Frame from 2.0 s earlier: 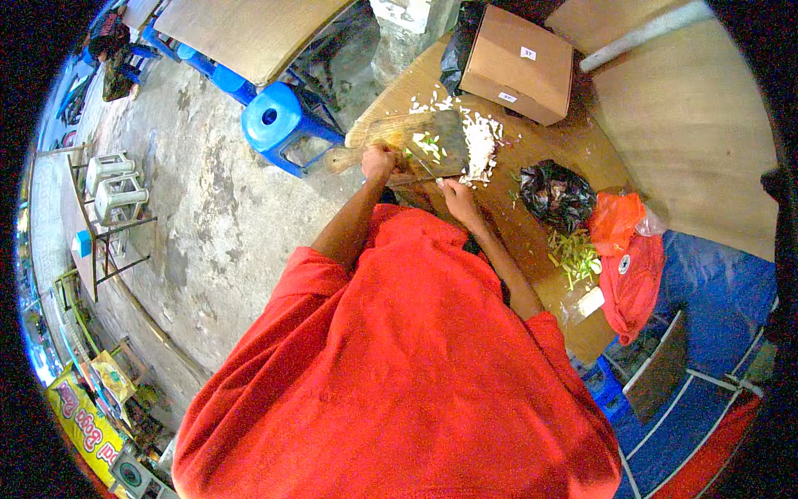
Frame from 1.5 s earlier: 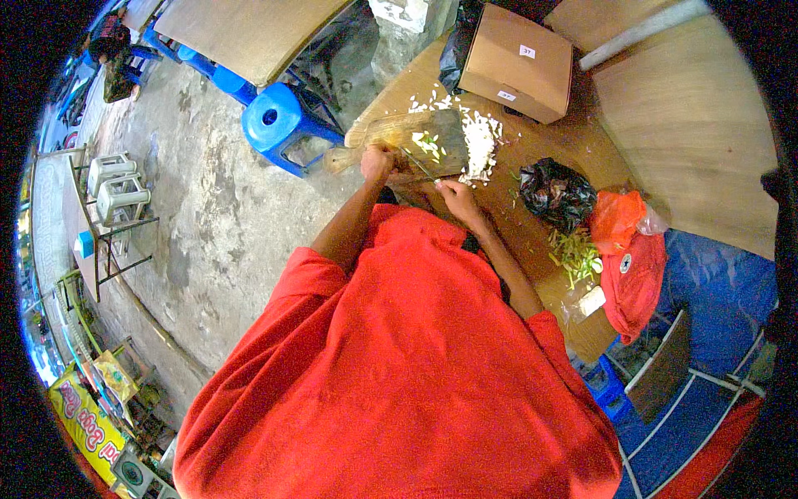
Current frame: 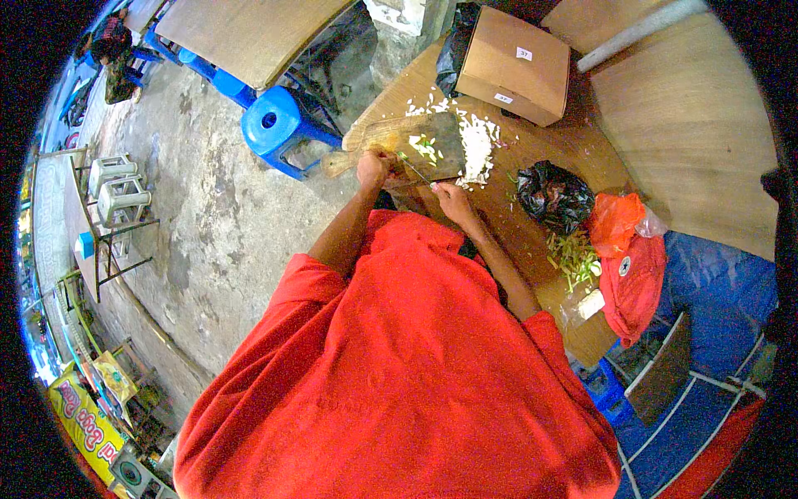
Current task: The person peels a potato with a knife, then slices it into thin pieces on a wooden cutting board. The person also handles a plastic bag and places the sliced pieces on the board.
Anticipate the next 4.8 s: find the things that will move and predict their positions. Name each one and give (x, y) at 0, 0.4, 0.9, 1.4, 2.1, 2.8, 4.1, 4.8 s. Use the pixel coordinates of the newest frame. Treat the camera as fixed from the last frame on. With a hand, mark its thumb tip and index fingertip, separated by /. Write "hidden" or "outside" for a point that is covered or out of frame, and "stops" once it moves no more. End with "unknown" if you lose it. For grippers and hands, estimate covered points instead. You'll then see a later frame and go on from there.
kitchen knife with pale handle: (418, 172) (415, 172) (413, 165) (416, 166) (418, 164) (437, 157) (419, 170) (420, 171)
right hand: (434, 186)/(434, 187) (428, 184)/(430, 187) (425, 179)/(432, 189) (424, 180)/(432, 192) (431, 178)/(441, 199) (445, 174)/(447, 188) (430, 184)/(439, 204) (431, 182)/(439, 197)

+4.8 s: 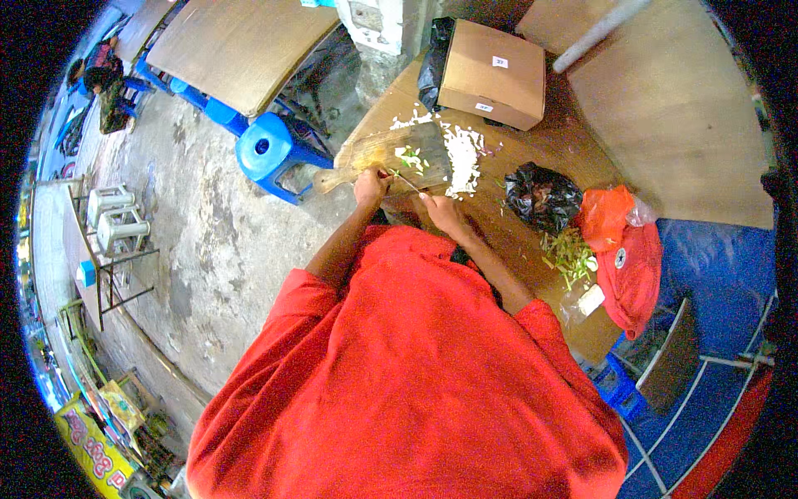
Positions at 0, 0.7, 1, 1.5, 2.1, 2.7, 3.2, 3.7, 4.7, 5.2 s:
kitchen knife with pale handle: (410, 185) (425, 173) (427, 174) (431, 172) (414, 184) (408, 183) (403, 189) (406, 190) (423, 179) (408, 186)
small green vegetable piece: (389, 172) (395, 162) (402, 159) (410, 155) (377, 171) (383, 173) (379, 177) (379, 178) (395, 155) (375, 153)
left hand: (393, 178)/(384, 177) (392, 169)/(389, 163) (398, 168)/(398, 161) (406, 170)/(405, 163) (382, 176)/(380, 176) (385, 180)/(385, 177) (380, 182)/(375, 180) (381, 182)/(373, 180) (395, 163)/(396, 157) (378, 153)/(375, 156)
right hand: (422, 195)/(431, 209) (436, 189)/(441, 208) (438, 189)/(440, 203) (440, 187)/(443, 204) (423, 195)/(431, 214) (420, 196)/(429, 215) (417, 201)/(428, 221) (417, 197)/(426, 211) (433, 191)/(443, 211) (421, 197)/(432, 214)

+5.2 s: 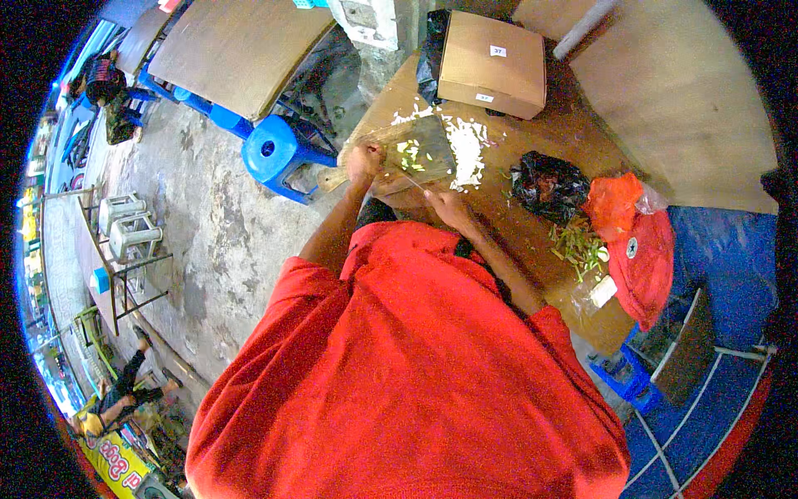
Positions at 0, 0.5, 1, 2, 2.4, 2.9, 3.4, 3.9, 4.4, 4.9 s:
kitchen knife with pale handle: (413, 181) (413, 179) (411, 187) (436, 179) (443, 178) (432, 168) (414, 187) (445, 214) (416, 174) (424, 156)
small green vegetable piece: (378, 150) (391, 173) (385, 174) hidden hidden hidden hidden hidden hidden hidden
left hand: (381, 149)/(379, 152) (392, 176)/(388, 175) (391, 179)/(381, 178) (405, 175)/(399, 176) (374, 179)/(371, 160) (351, 203)/(343, 163) (353, 203)/(349, 159) (337, 185)/(347, 157) (344, 187)/(347, 157) (375, 183)/(375, 162)
right hand: (426, 192)/(438, 208) (426, 189)/(435, 207) (424, 197)/(436, 215) (441, 194)/(446, 197) (440, 203)/(446, 202) (431, 185)/(438, 187) (418, 210)/(425, 214) (447, 238)/(451, 237) (421, 195)/(431, 189) (417, 163)/(436, 145)

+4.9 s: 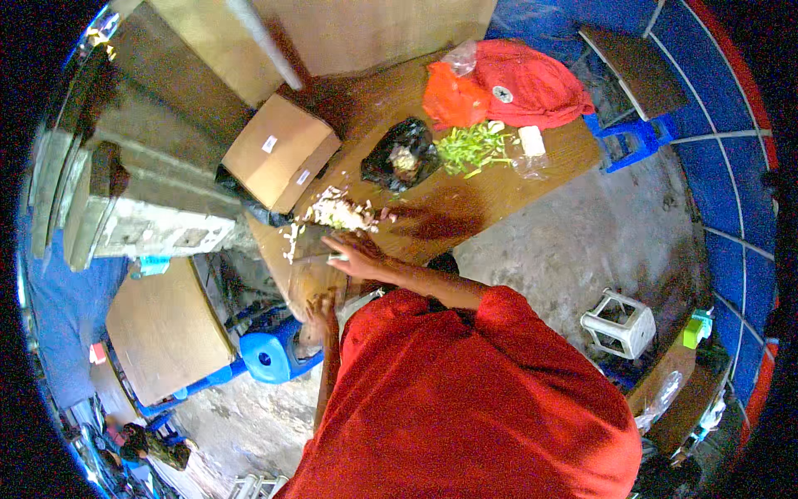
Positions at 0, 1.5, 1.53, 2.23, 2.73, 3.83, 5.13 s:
clear plastic bag: (460, 57) (460, 57) (460, 57) (466, 24) (510, 73) (466, 198) (485, 184)
left hand: (333, 300)/(317, 290) (433, 121)/(470, 114) (431, 127)/(460, 123) (413, 144)/(409, 148) (459, 119)/(445, 108) (443, 192)/(425, 173) (474, 164)/(474, 128)
right hand: (330, 263)/(323, 239) (480, 118)/(478, 96) (473, 115)/(471, 95) outside (512, 20)/(505, 18) (470, 210)/(469, 199) (523, 174)/(506, 170)

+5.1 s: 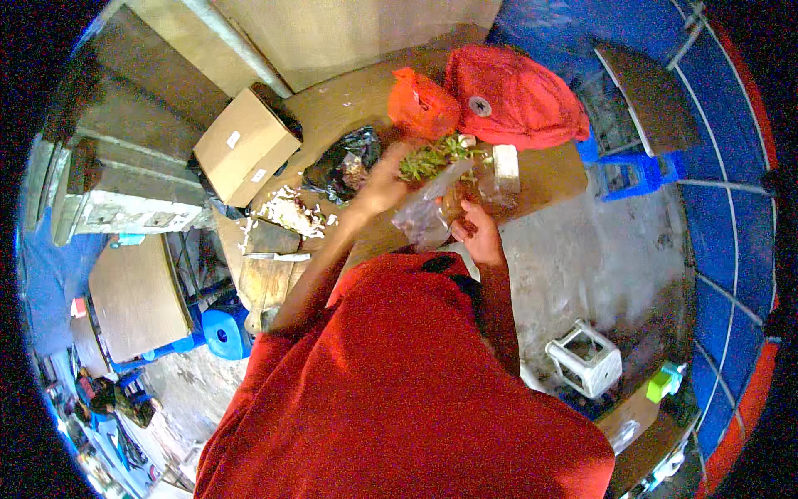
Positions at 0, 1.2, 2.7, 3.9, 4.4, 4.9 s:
kitchen knife with pale handle: (279, 257) (279, 257) (289, 254) (303, 264) (294, 256) (298, 239)
clear plastic bag: (430, 206) (366, 104) (335, 113) stops
small brown potato: (464, 225) (476, 158) (276, 269) (287, 269) (284, 266) (259, 267)
left hand: (416, 184)/(420, 145) (354, 105)/(357, 87) (285, 268)/(276, 262) (292, 272)/(290, 267) (293, 276)/(278, 269) (267, 271)/(255, 261)
right hand: (467, 204)/(451, 196) (475, 164)/(481, 153) (301, 263)/(314, 274) (313, 279)/(319, 275) (304, 267)/(325, 276) (312, 258)/(318, 258)

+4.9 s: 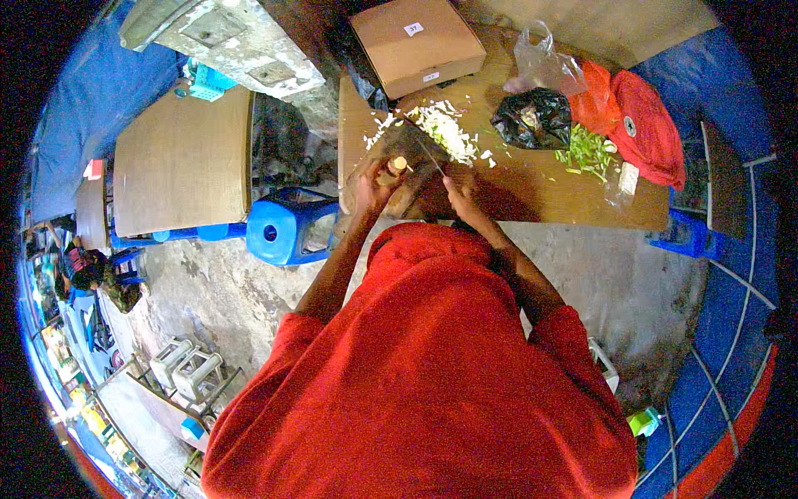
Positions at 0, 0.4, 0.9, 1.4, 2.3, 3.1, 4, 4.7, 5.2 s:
kitchen knife with pale handle: (431, 158) (436, 164) (432, 169) (407, 176) (395, 184) (401, 190) (384, 193) (446, 205) (446, 205)
small brown potato: (394, 168) (383, 166) (385, 165) (381, 184) (390, 192) (386, 188) (352, 174) (415, 181) (474, 188)
left hand: (404, 177)/(390, 161) (398, 169)/(382, 148) (400, 171)/(385, 152) (388, 191)/(374, 177) (398, 194)/(378, 187) (394, 196)/(375, 185) (363, 179)/(345, 170) (417, 194)/(412, 174) (480, 203)/(476, 182)
right hand: (445, 182)/(444, 185) (449, 182)/(457, 202) (446, 181)/(455, 203) (430, 189)/(440, 203) (416, 196)/(426, 207) (422, 198)/(432, 204) (419, 183)/(427, 167) (437, 162)/(431, 156) (491, 180)/(489, 188)

